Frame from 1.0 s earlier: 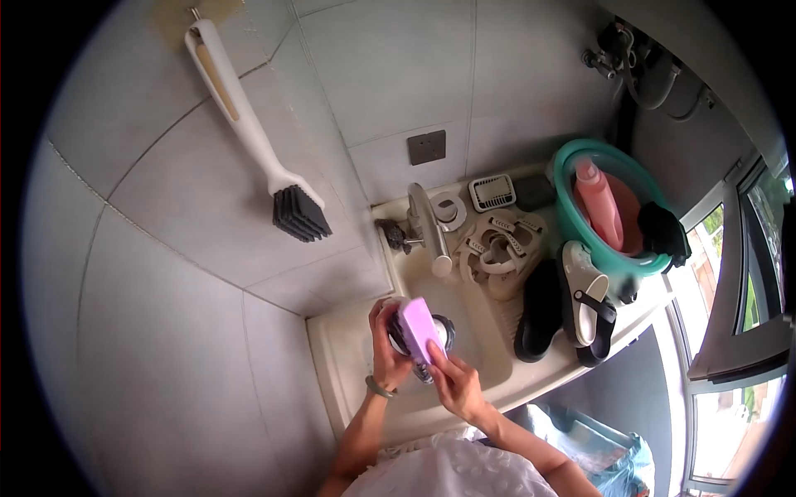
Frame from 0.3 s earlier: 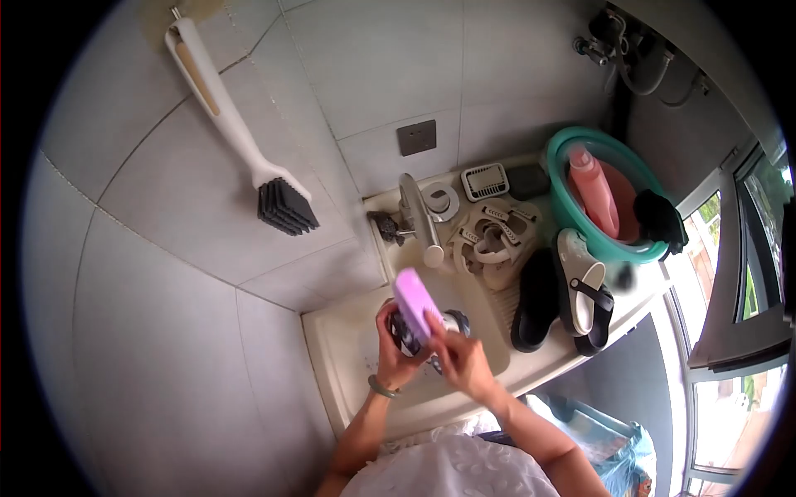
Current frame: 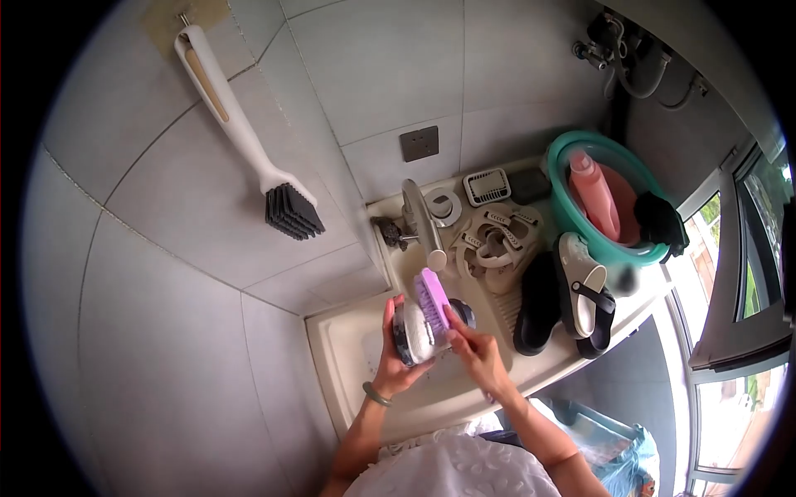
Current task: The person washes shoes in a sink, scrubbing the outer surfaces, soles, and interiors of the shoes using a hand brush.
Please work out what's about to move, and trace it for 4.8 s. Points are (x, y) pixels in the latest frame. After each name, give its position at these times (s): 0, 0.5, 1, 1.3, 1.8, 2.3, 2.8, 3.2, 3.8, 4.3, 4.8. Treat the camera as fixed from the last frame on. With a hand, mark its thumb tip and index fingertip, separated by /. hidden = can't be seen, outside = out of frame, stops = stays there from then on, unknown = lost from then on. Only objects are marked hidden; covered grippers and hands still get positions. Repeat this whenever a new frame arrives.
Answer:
purple hand brush: (438, 308) (433, 322) (432, 343) (437, 336) (432, 328) (453, 299) (469, 284) (470, 279) (434, 307) (442, 306) (431, 348)
white clog with camouflage trim: (423, 331) (420, 339) (422, 347) (420, 361) (416, 339) (424, 336) (419, 348) (445, 345) (433, 346) (431, 331) (427, 336)
left hand: (435, 359)/(390, 301) (430, 351)/(404, 301) (423, 373)/(412, 338) (420, 375)/(412, 353) (423, 369)/(410, 335) (422, 373)/(410, 332) (371, 373)/(396, 363) (408, 355)/(408, 324) (432, 321)/(420, 303) (429, 323)/(417, 308) (420, 343)/(411, 337)
right hand: (452, 333)/(451, 307) (446, 351)/(445, 324) (442, 354)/(440, 339) (435, 348)/(440, 342) (442, 342)/(442, 329) (457, 322)/(456, 310) (475, 302)/(475, 282) (461, 318)/(478, 275) (443, 340)/(442, 312) (444, 334)/(445, 309) (437, 364)/(432, 348)

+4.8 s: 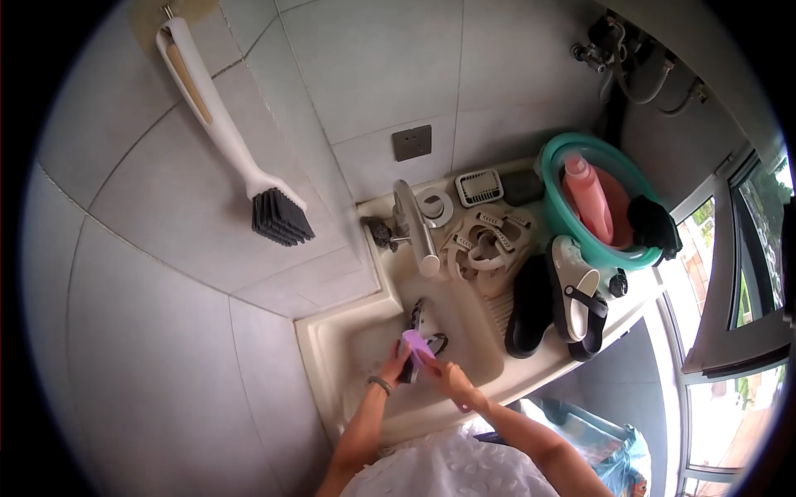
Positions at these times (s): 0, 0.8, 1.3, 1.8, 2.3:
purple hand brush: (422, 350) (426, 327) (470, 314) (474, 327) (439, 346)
white clog with camouflage trim: (418, 338) (419, 339) (409, 339) (412, 329) (426, 324)
left hand: (410, 345)/(401, 338) (421, 369)/(403, 332) (370, 379)/(406, 364) (380, 351)/(417, 341) (410, 355)/(425, 351)
right hand: (428, 367)/(423, 351) (439, 345)/(432, 328) (473, 331)/(473, 313) (487, 352)/(488, 328) (436, 347)/(436, 333)

